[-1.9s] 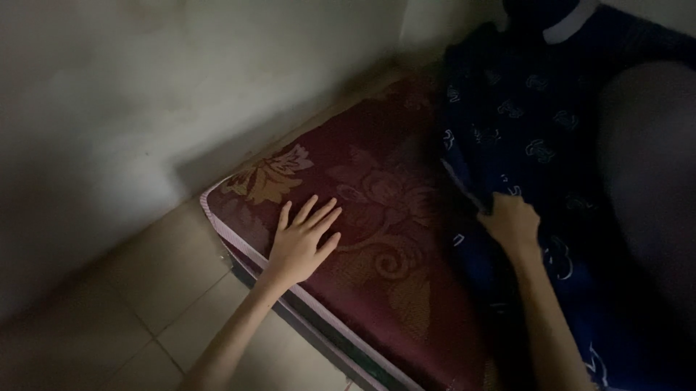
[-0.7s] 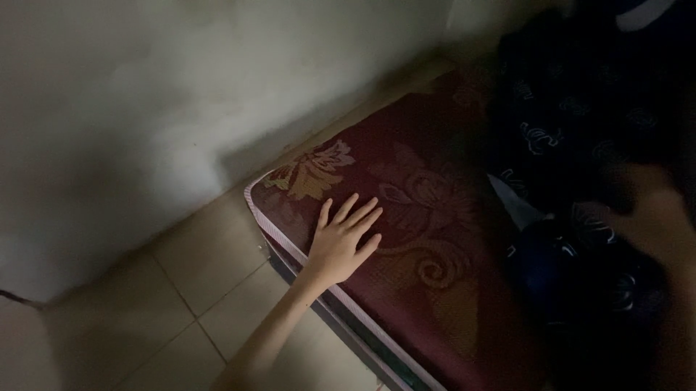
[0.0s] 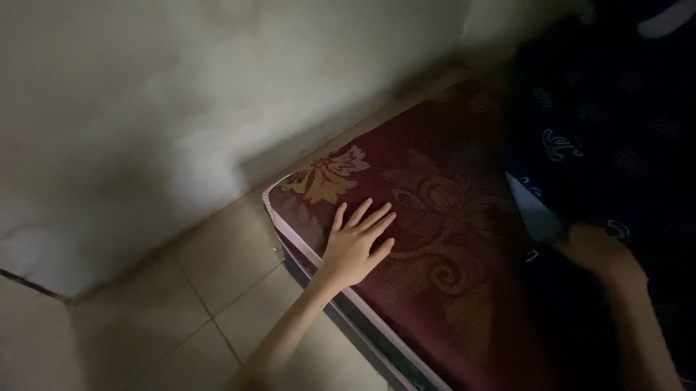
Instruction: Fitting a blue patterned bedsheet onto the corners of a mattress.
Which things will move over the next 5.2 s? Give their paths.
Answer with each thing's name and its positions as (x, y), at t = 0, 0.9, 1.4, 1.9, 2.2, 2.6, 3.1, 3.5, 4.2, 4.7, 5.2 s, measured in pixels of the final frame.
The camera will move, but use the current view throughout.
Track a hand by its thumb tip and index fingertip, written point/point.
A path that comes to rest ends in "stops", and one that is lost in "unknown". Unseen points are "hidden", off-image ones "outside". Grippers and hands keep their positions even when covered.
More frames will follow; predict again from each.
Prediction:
blue patterned bedsheet: (598, 206) (613, 212) (615, 209) (615, 213) (597, 223) (606, 232) (598, 226) (601, 212) (599, 215) (604, 216) (594, 213)
left hand: (393, 242)/(392, 215) (400, 243)/(400, 216) (400, 243)/(400, 216) (398, 239)/(397, 214) (386, 231)/(392, 215) (420, 245)/(415, 201) (403, 221)/(410, 199) (431, 206)/(431, 174) (411, 196)/(420, 165) (425, 206)/(434, 186) (413, 218)/(402, 183)
right hand: (574, 262)/(581, 252) (504, 247)/(483, 214) (501, 274)/(528, 240) (491, 246)/(492, 216) (416, 266)/(422, 230) (431, 273)/(427, 249) (445, 202)/(442, 175) (434, 223)/(436, 186) stops

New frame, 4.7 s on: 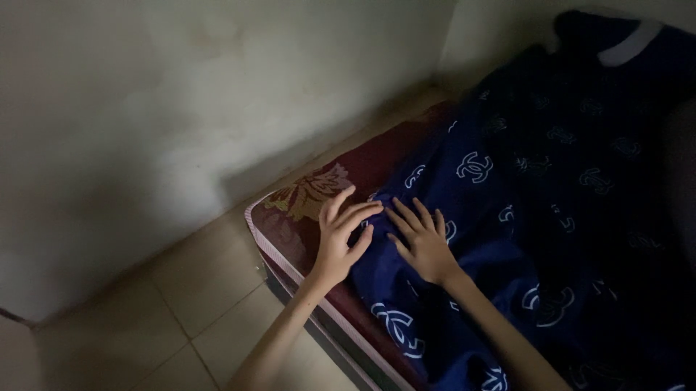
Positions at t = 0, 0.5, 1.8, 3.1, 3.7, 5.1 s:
blue patterned bedsheet: (529, 222) (526, 220) (509, 222) (510, 227) (514, 229) (473, 211)
left hand: (374, 226)/(380, 207) (372, 238)/(358, 207) (337, 241)/(315, 202) (343, 241)/(346, 208) (335, 238)/(329, 225) (204, 209)/(236, 212)
right hand: (391, 241)/(389, 209) (390, 240)/(387, 208) (338, 297)/(336, 251) (397, 298)/(397, 263) (368, 323)/(388, 308) (376, 255)/(361, 215)

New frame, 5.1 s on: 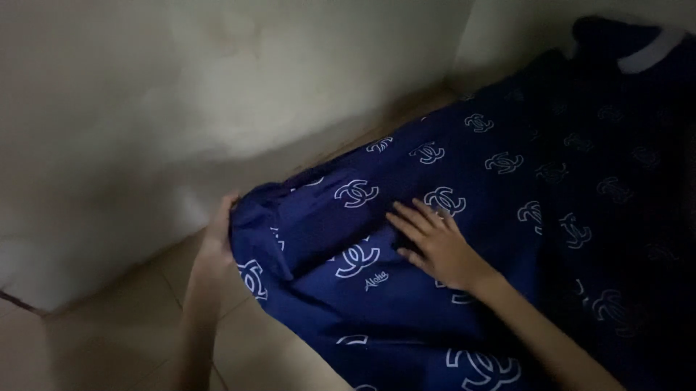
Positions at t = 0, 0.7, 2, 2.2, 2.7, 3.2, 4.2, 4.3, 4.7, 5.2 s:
blue patterned bedsheet: (500, 223) (511, 235) (538, 251) (544, 255) (538, 252) (534, 244) (525, 242) (521, 243) (514, 244) (522, 252)
left hand: (236, 190)/(264, 197) (310, 222)/(298, 169) (380, 303)/(400, 255) (393, 339)/(411, 284) (382, 324)/(407, 283) (357, 275)/(366, 258) (342, 236)/(345, 213) (325, 231)/(330, 193) (321, 222)/(309, 212) (323, 239)/(325, 225)
right hand: (399, 254)/(389, 213) (393, 257)/(390, 220) (599, 205)/(601, 187) (632, 223)/(654, 214) (516, 207)/(509, 198) (459, 238)/(449, 219) (425, 239)/(421, 196) (427, 235)/(426, 193) (459, 226)/(468, 192) (463, 243)/(478, 217)

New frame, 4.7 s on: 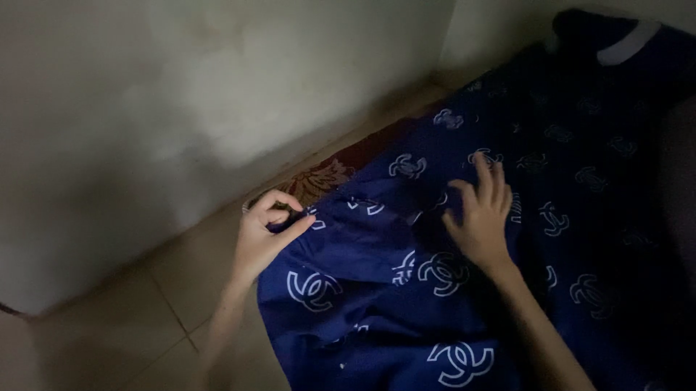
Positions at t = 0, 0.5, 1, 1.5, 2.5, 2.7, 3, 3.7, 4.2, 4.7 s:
blue patterned bedsheet: (495, 228) (511, 237) (527, 242) (514, 238) (502, 235) (501, 236) (504, 233) (495, 235) stops
left hand: (307, 218)/(294, 209) (314, 236)/(316, 222) (411, 300)/(406, 260) (341, 239)/(335, 205) (290, 224)/(291, 208) (303, 216)/(306, 199) (341, 259)/(339, 212) (330, 243)/(337, 232) (295, 223)/(285, 195) (285, 220)/(276, 191)
right hand: (447, 215)/(453, 181) (455, 232)/(469, 205) (415, 264)/(417, 241) (407, 255)/(418, 230) (383, 264)/(388, 227) (389, 248)/(419, 205) (379, 260)/(384, 217) (379, 263)/(374, 220) (380, 261)/(371, 223) (380, 262)/(369, 229)

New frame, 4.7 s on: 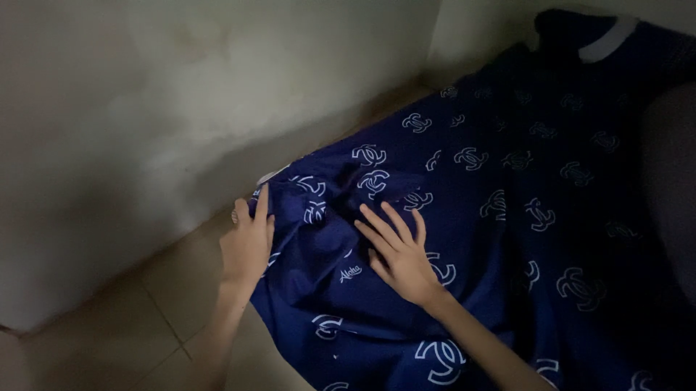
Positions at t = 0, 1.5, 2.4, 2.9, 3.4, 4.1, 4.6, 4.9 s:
left hand: (272, 218)/(263, 189) (254, 217)/(260, 210) (344, 261)/(349, 230) (360, 253)/(357, 226) (309, 229)/(316, 215) (259, 225)/(247, 207) (263, 209)/(256, 199) (267, 210)/(260, 190)
right hand: (369, 256)/(357, 223) (372, 256)/(362, 229) (375, 258)/(366, 231) (377, 257)/(373, 220) (413, 242)/(412, 209) (429, 233)/(427, 204) (424, 234)/(424, 204) (422, 231)/(422, 203)

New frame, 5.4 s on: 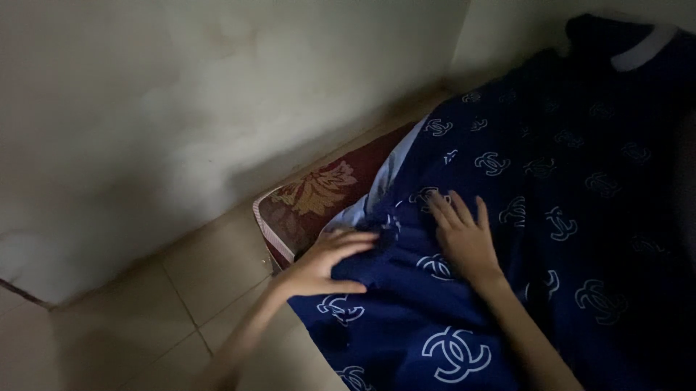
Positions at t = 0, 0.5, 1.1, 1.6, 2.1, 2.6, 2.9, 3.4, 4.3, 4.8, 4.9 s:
left hand: (362, 296)/(375, 250) (374, 295)/(377, 253) (379, 261)/(382, 255) (454, 241)/(460, 217) (461, 223)/(465, 204) (426, 221)/(420, 202) (420, 214)/(420, 205) (413, 201)/(414, 203) (418, 205)/(419, 197) (433, 212)/(435, 195) (435, 212)/(437, 195)
right hand: (438, 232)/(431, 200) (402, 247)/(379, 215) (509, 230)/(519, 209) (523, 214)/(529, 223) (493, 204)/(494, 198) (462, 218)/(486, 197) (491, 217)/(489, 221) (471, 204)/(472, 199) (521, 217)/(544, 198) (434, 239)/(437, 210) (436, 240)/(438, 210)

